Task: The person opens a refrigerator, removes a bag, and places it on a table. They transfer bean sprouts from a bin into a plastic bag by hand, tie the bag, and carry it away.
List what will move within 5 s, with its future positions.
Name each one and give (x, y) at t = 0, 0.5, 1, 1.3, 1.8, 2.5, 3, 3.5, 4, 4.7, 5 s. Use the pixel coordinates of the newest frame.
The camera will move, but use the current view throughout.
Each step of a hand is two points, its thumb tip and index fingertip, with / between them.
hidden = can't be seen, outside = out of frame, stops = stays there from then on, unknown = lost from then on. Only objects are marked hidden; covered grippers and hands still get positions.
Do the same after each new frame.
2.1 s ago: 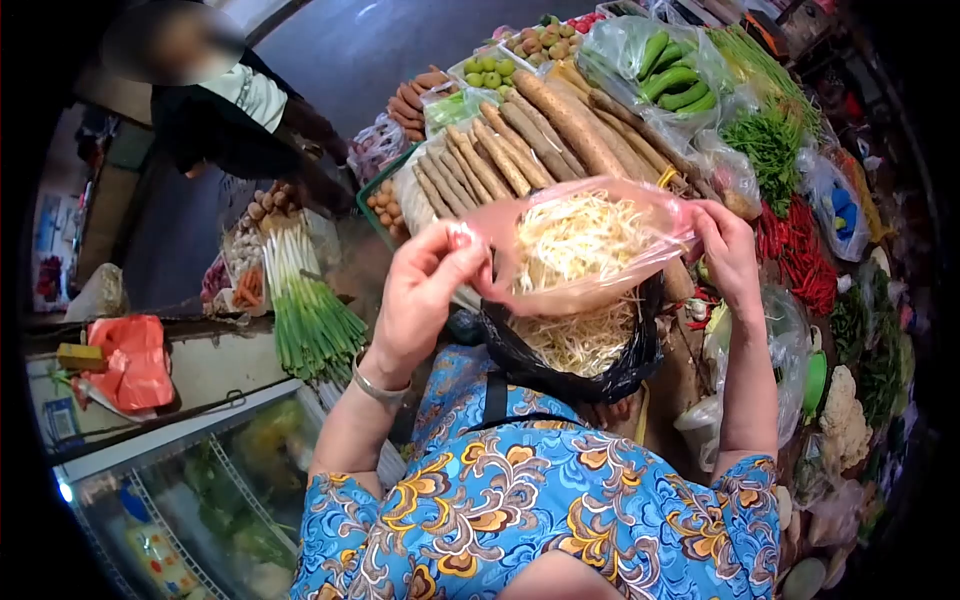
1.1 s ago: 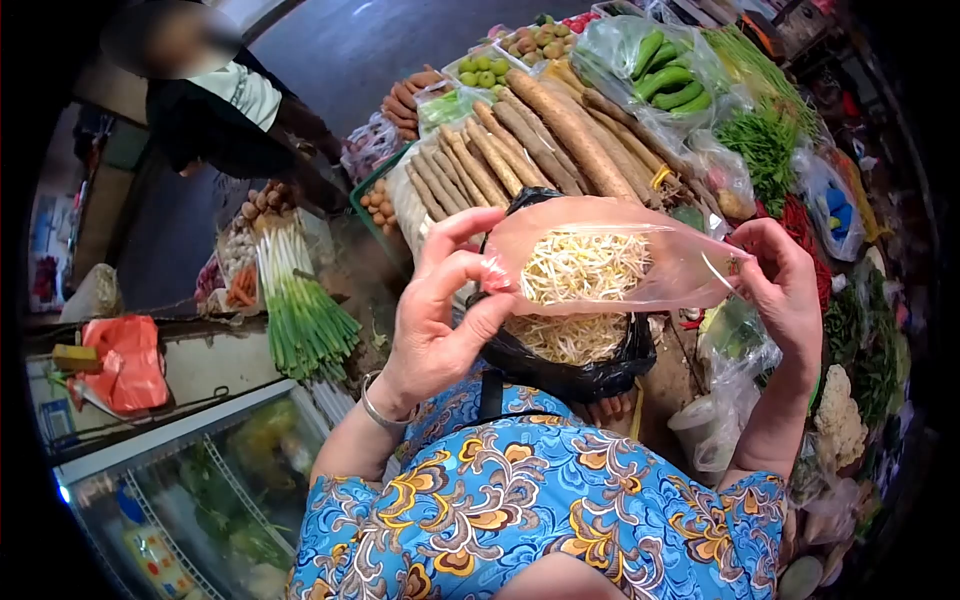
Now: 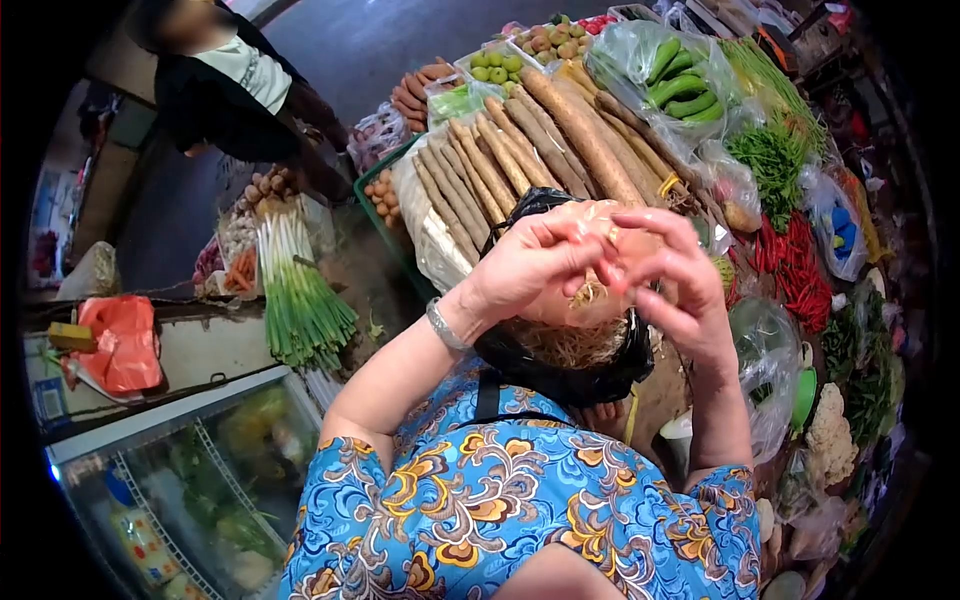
pink plastic bag of bean sprouts: (588, 270) (577, 254) (577, 256) (578, 250) (728, 329) hidden hidden (668, 388) stops
thin pink plastic bag: hidden hidden hidden hidden hidden hidden (113, 349) (235, 315) (305, 337) (607, 335) (686, 447)
left hand: (592, 243)/(607, 250) (627, 263)/(628, 244) (546, 312)/(555, 300) (539, 307)/(526, 308) (515, 322)/(519, 307) (186, 335)/(181, 333) (135, 361)/(133, 356) (232, 313)/(236, 303) (275, 338)/(285, 328) (426, 288)/(444, 276) (514, 217)/(510, 182)
right hand: (626, 291)/(632, 271) (636, 228)/(611, 254) (653, 218)/(658, 220) (684, 214)/(678, 220) (822, 360)/(805, 367) (716, 309)/(728, 280) (448, 290)/(447, 259) (350, 338)/(354, 322) (382, 366)/(393, 312) (722, 397)/(709, 379) (708, 440)/(718, 411)

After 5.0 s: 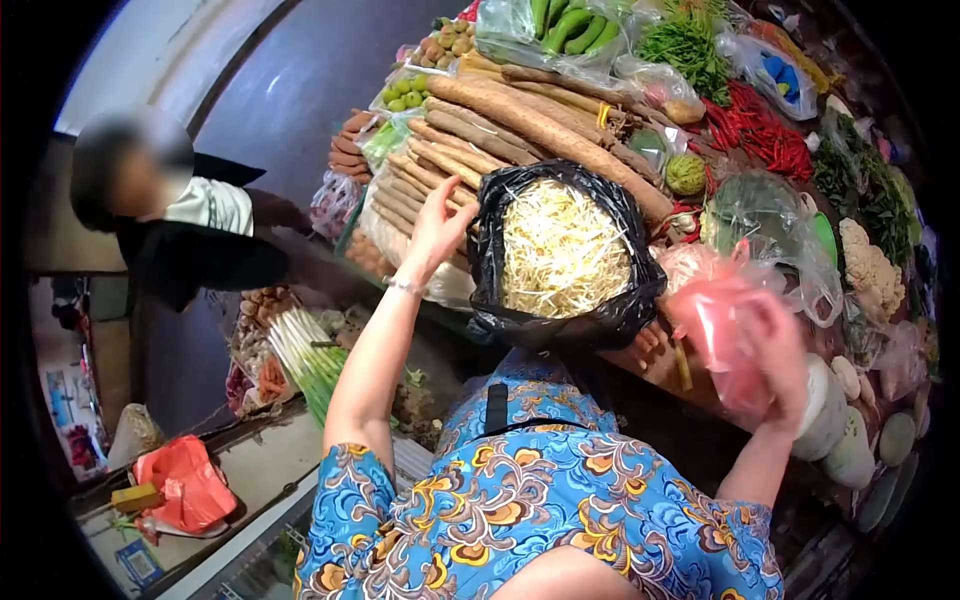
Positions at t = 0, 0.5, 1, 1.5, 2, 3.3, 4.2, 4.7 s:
thin pink plastic bag: (727, 333) (643, 357) (701, 279) (623, 218) (638, 165) (631, 148) (637, 181) (655, 202)
black plastic bag of bean sprouts: (564, 252) (567, 255) (554, 231) (512, 227) (535, 215) (547, 194) stops
left hand: (476, 208)/(458, 182) (492, 199)/(494, 195) (434, 193)/(450, 166) (463, 286)/(462, 267) (493, 285)/(493, 264) (518, 199)/(495, 147) (536, 229)/(528, 185) (605, 220)/(620, 169)
right hand: (743, 315)/(741, 286) (644, 311)/(647, 297) (715, 180)/(696, 173) (587, 134)/(560, 121) (602, 97)/(595, 94) (621, 148)/(606, 122) (625, 166)/(625, 135) (643, 181)/(642, 155)

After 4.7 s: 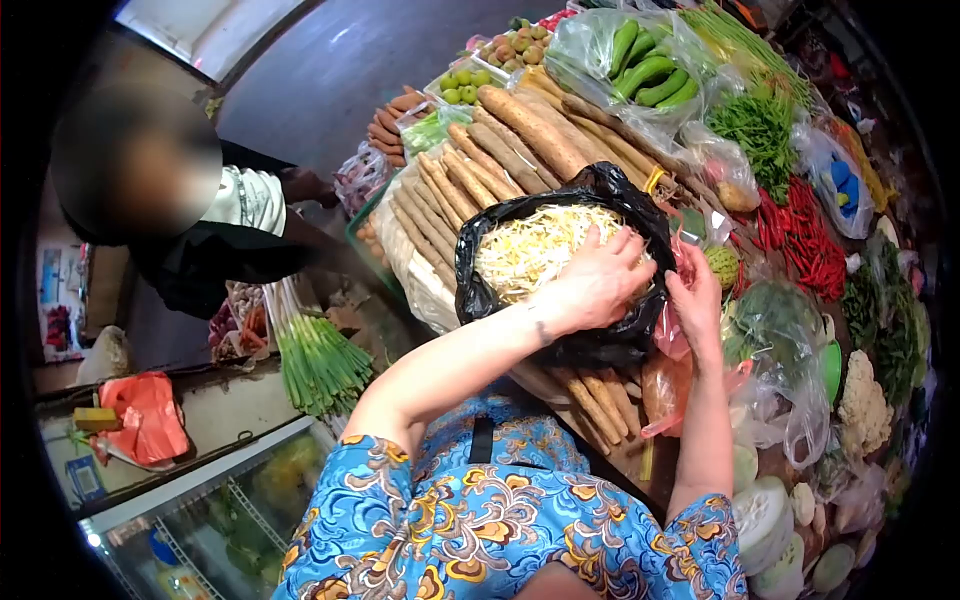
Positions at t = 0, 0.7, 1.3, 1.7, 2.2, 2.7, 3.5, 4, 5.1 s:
thin pink plastic bag: (675, 300) (690, 310) (696, 297) (688, 344) (599, 399) (576, 424) (446, 431) (398, 409) (393, 397)
black plastic bag of bean sprouts: (562, 264) (569, 279) (562, 282) (555, 282) (553, 292) (543, 295) stops
left hand: (617, 307)/(650, 259) (583, 321)/(615, 296) (515, 310)/(530, 295) (498, 321)/(511, 296) (497, 323)/(510, 309) (505, 325)/(524, 290) (435, 393)/(445, 390) (375, 362)/(383, 347) (307, 316)/(311, 322)
right hand: (671, 275)/(680, 245) (702, 282)/(702, 252) (713, 278)/(710, 266) (685, 324)/(697, 296) (578, 400)/(586, 388) (600, 409)/(607, 378) (498, 431)/(496, 410) (455, 416)/(460, 418) (537, 415)/(511, 408)

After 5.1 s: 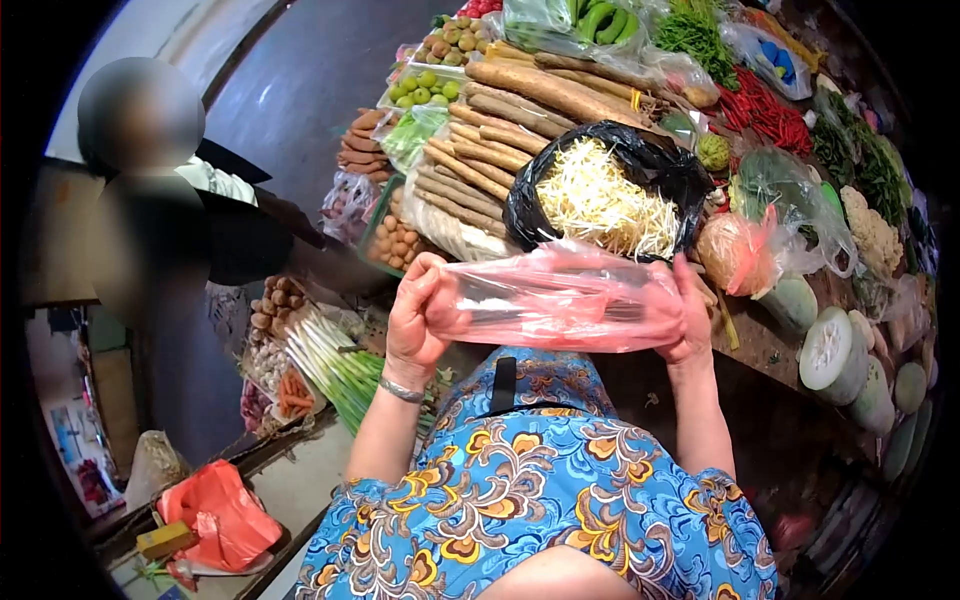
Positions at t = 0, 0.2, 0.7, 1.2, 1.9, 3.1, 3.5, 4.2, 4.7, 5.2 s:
thin pink plastic bag: (558, 303) (547, 319) (632, 284) (595, 267) (605, 224) (585, 180) (581, 177) (593, 167) (623, 142) (607, 170)
left hand: (430, 267)/(438, 272) (464, 242)/(469, 238) (525, 319)/(531, 309) (570, 306)/(588, 278) (579, 260)/(570, 241) (593, 211)/(560, 160) (595, 204)/(558, 157) (601, 188)/(566, 142) (628, 151)/(598, 126) (578, 217)/(559, 198)
right hand: (677, 265)/(658, 265) (580, 327)/(550, 310) (707, 297)/(644, 237) (675, 266)/(658, 229) (661, 231)/(648, 186) (627, 202)/(588, 138) (613, 199)/(578, 145) (629, 183)/(595, 141) (661, 137)/(628, 137) (665, 174)/(653, 156)

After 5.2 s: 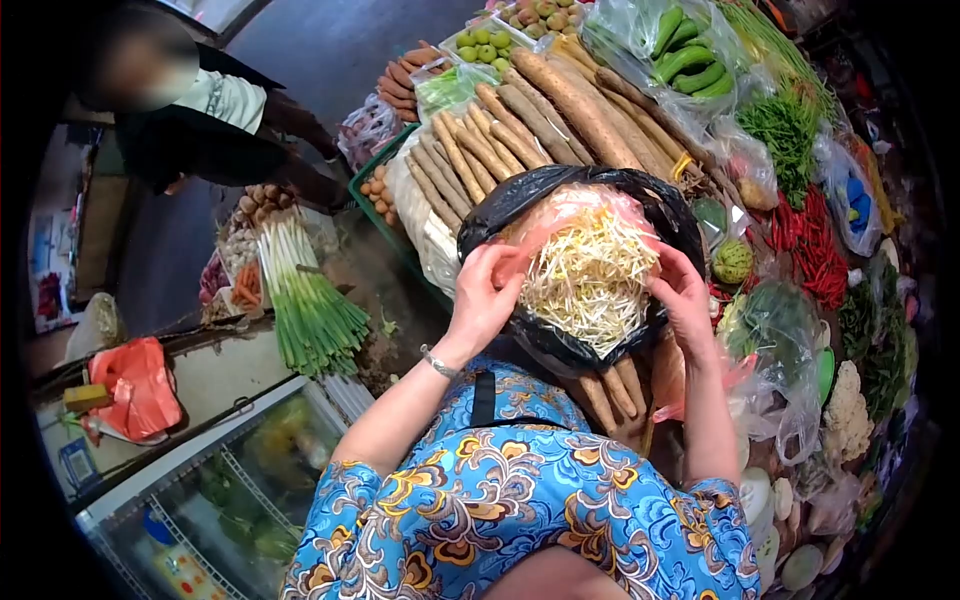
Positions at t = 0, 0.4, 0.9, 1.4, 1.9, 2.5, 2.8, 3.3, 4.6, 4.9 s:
thin pink plastic bag: (585, 240) (589, 225) (585, 250) (609, 261) (626, 283) (623, 295) (619, 293) (754, 419) (739, 452) (675, 513)
black plastic bag of bean sprouts: (582, 273) (582, 273) (582, 273) (582, 273) (582, 273) (582, 273) (582, 273) (584, 264) (550, 344) (175, 555)
left hand: (523, 277)/(514, 247) (554, 245)/(552, 238) (505, 235)/(511, 229) (513, 220)/(508, 215) (548, 230)/(547, 226) (515, 251)/(512, 240) (602, 321)/(631, 302) (504, 317)/(492, 289) unknown
right hand: (650, 274)/(652, 246) (633, 241)/(633, 231) (688, 237)/(682, 233) (731, 251)/(725, 247) (742, 265)/(742, 265) (766, 304)/(777, 297) (638, 312)/(629, 300) (838, 443)/(814, 444) (830, 482)/(809, 479) (745, 563)/(838, 412)

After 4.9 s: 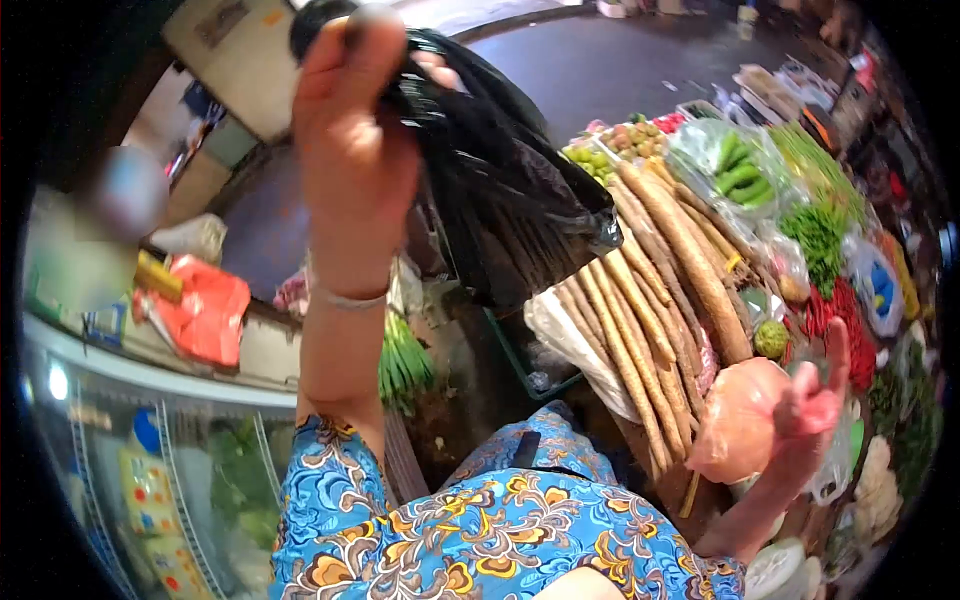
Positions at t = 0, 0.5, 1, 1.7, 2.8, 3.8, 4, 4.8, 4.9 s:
thin pink plastic bag: (746, 417) (586, 450) (512, 455) (540, 476) (541, 480) (478, 494) (474, 487) (496, 503) (476, 537)
black plastic bag of bean sprouts: (502, 187) (430, 400) (449, 411) (496, 470) (488, 530) (364, 547) (320, 540) (323, 567) (323, 567)
glass refrigerator door: (180, 480) (180, 480) (180, 480) (184, 533) (201, 586) (275, 396) (294, 388) (241, 428) (214, 494)
left hand: (375, 34)/(389, 25) (470, 417)/(465, 403) (360, 491)/(350, 483) (315, 590)/(307, 594) (490, 579)/(489, 555) (345, 545)/(347, 542) (322, 546)/(314, 541) (481, 541)/(481, 529) (483, 538)/(477, 524)
right hand: (812, 411)/(840, 323) (480, 414)/(487, 374) (471, 426)/(466, 420) (511, 460)/(520, 447) (514, 524)/(512, 517) (440, 461)/(440, 456) (440, 456)/(440, 442) (475, 488)/(460, 479) (445, 527)/(430, 507)

